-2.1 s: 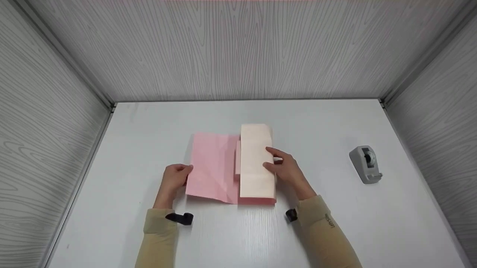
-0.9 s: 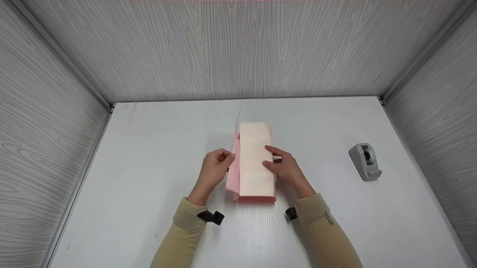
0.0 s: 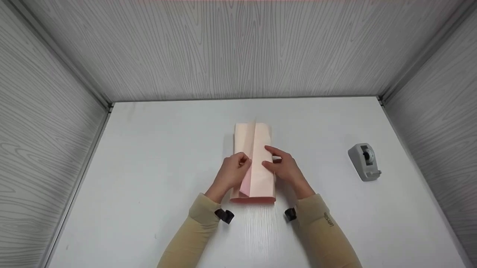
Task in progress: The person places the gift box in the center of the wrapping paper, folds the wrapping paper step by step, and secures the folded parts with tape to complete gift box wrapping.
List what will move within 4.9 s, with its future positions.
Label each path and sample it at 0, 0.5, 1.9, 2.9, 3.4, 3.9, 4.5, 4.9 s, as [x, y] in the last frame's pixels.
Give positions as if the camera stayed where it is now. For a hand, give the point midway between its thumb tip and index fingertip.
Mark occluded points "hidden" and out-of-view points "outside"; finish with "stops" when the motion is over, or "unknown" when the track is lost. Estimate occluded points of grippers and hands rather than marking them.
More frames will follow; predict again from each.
left hand: [248, 158] [247, 160] [252, 158] [242, 157] [238, 155] [238, 156] [237, 158] [239, 160]
right hand: [261, 150] [264, 152] [264, 155] [262, 156] [263, 157] [261, 156] [261, 157] [260, 160]

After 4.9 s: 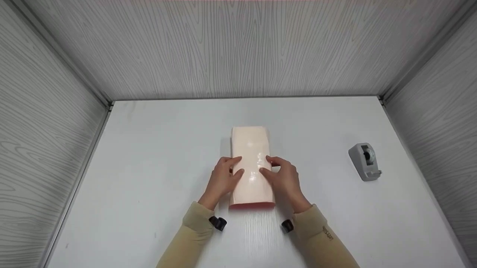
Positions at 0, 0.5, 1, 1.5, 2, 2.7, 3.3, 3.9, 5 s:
right hand: [260, 159] [260, 161] [261, 161] [261, 161] [264, 162] [325, 166] [380, 166] [375, 165] unknown

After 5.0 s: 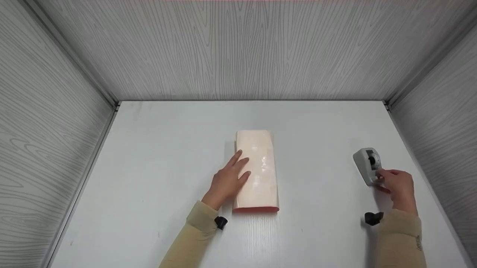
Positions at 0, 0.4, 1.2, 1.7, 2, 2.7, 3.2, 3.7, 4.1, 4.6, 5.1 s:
piece of clear tape: hidden hidden hidden [382, 182] [382, 184] [382, 182] [383, 181] [383, 181] [387, 181] [341, 168] [288, 161]

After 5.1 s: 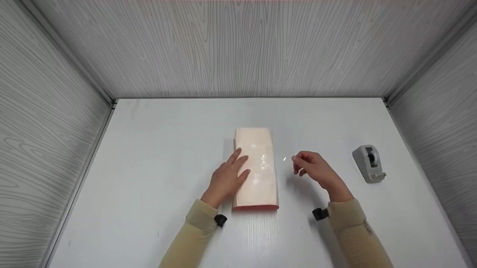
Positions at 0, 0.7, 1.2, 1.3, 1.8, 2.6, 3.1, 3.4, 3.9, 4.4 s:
piece of clear tape: [287, 159] [265, 145] [261, 149] [261, 149] [261, 152] [261, 152] hidden hidden hidden hidden
right hand: [290, 158] [267, 144] [263, 147] [263, 147] [264, 149] [267, 149] [266, 148] [267, 149] [273, 153] [278, 159]

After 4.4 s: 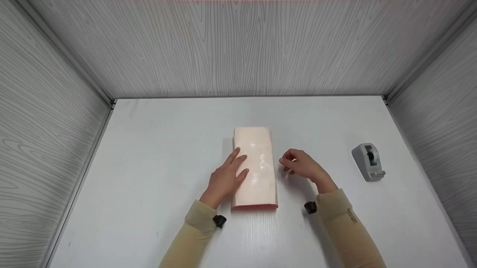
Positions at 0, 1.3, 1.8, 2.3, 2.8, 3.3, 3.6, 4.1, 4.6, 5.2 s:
pink wrapping paper: [254, 167] [254, 167] [255, 156] stops
left hand: [244, 159] [238, 172] [241, 160] [240, 161] [239, 160] [238, 159] [238, 163] [244, 159] [246, 155] [246, 153]
right hand: [278, 158] [266, 169] [266, 158] [268, 159] [266, 159] [266, 157] [266, 157] [263, 157] stops

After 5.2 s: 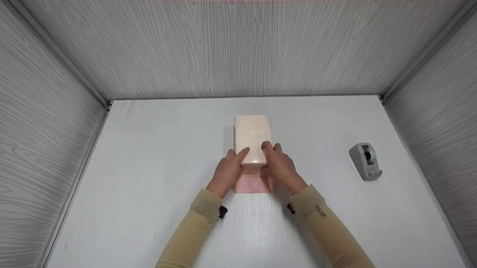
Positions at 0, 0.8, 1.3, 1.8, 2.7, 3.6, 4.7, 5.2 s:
right hand: [259, 155] [260, 154] [260, 154] [260, 152] [265, 159] [271, 164] [271, 167] [270, 172]

